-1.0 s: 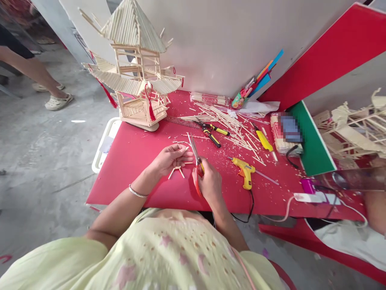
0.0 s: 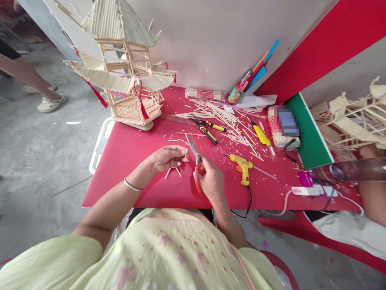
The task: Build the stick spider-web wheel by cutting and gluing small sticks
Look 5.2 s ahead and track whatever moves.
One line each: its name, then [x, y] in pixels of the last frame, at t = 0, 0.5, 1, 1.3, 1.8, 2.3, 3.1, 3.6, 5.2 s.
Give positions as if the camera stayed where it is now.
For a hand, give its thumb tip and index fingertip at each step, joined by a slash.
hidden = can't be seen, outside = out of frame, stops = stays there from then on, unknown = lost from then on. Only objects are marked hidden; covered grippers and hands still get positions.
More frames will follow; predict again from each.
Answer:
red and yellow scissors: [198, 161] [194, 163] [192, 163] [191, 162] [195, 162] [195, 161] [194, 161] [206, 158] [200, 149]
yellow hot glue gun: [242, 167] [242, 167] [242, 167] [242, 167] [242, 167] [242, 167] [242, 167] [242, 167] [215, 154]
short wooden stick piece: [186, 155] [184, 153] [183, 151] [183, 150] [190, 147] [186, 148] [187, 148] [182, 144] hidden
left hand: [187, 153]/[186, 152] [186, 151]/[186, 151] [187, 150]/[185, 150] [188, 150]/[186, 150] [192, 150]/[189, 148] [190, 148]/[188, 147] [191, 148]/[190, 148] [184, 148]/[184, 143] [171, 154]/[175, 155]
right hand: [197, 169]/[199, 156] [194, 170]/[196, 157] [192, 169]/[194, 156] [191, 169]/[193, 156] [197, 166]/[196, 158] [194, 166]/[196, 154] [195, 167]/[195, 156] [206, 162]/[213, 152] [218, 163]/[219, 158]

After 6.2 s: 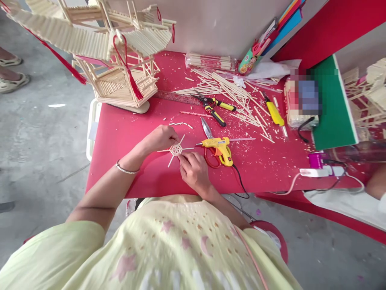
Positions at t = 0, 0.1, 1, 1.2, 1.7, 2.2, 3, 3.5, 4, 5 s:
red and yellow scissors: [209, 136] [209, 136] [209, 136] [209, 136] [209, 136] [209, 136] [209, 136] [209, 136] [217, 145] [199, 152]
yellow hot glue gun: [220, 148] [220, 148] [220, 148] [220, 148] [220, 148] [216, 145] [220, 149] [217, 145] [247, 145] [247, 145]
right hand: [183, 163]/[176, 155] [183, 163]/[176, 154] [183, 163]/[176, 154] [183, 163]/[176, 154] [182, 164]/[175, 155] [215, 157]/[214, 146] [185, 164]/[179, 157] [225, 153]/[229, 143] [224, 153]/[229, 142] [189, 159]/[199, 141]

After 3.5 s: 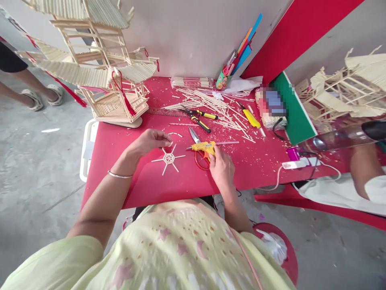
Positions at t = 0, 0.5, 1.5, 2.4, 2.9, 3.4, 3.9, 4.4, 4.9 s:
red and yellow scissors: [198, 151] [202, 147] [187, 154] [186, 154] [186, 154] [189, 151] [186, 151] [178, 147] [178, 148]
yellow hot glue gun: [205, 149] [230, 146] stops
short wooden stick piece: [171, 143] [175, 141] [173, 139] [174, 139] [174, 140] [175, 136] [168, 132] [171, 141] [170, 140]
left hand: [172, 145]/[171, 141] [174, 143]/[174, 140] [177, 142]/[177, 139] [175, 140]/[177, 136] [176, 140]/[178, 138] [177, 138]/[175, 136] [168, 130]/[167, 131] [168, 133]/[164, 133] [167, 134]/[167, 134]
right hand: [212, 155]/[214, 145] [212, 155]/[215, 144] [180, 162]/[187, 146] [177, 160]/[186, 146] [178, 159]/[185, 146] [183, 154]/[186, 146] [177, 157]/[186, 142] [173, 153]/[180, 139] [172, 153]/[179, 139]

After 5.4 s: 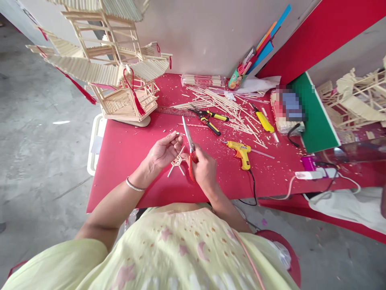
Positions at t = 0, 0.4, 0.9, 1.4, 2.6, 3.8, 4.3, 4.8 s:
red and yellow scissors: [192, 151] [204, 151] [201, 139] stops
yellow hot glue gun: [241, 151] [241, 151] [240, 150] [240, 153] [240, 153] [202, 153] [191, 147] [191, 147]
short wooden stick piece: [179, 135] [175, 136] [178, 150] [178, 155] [176, 155] [175, 152] stops
left hand: [177, 135]/[177, 134] [176, 134]/[174, 134] [176, 150]/[178, 151] [174, 153]/[177, 155] [172, 155]/[174, 158] [173, 153]/[174, 153] [171, 151]/[174, 152] [170, 151]/[174, 152]
right hand: [186, 154]/[193, 144] [212, 158]/[212, 149] [242, 161]/[247, 156] [181, 173]/[176, 166] [184, 172]/[177, 166] [203, 164]/[208, 157] [195, 155]/[199, 150] [196, 155]/[199, 151]

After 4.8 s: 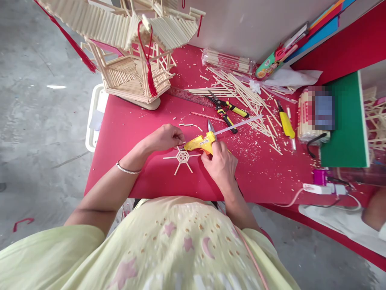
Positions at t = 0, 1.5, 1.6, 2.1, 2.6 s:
yellow hot glue gun: [203, 143] [208, 145] [208, 145] [240, 152] [241, 157]
right hand: [208, 152]/[211, 148] [213, 154]/[216, 150] [211, 154]/[216, 151] [237, 157]/[245, 158] [187, 172]/[184, 164]

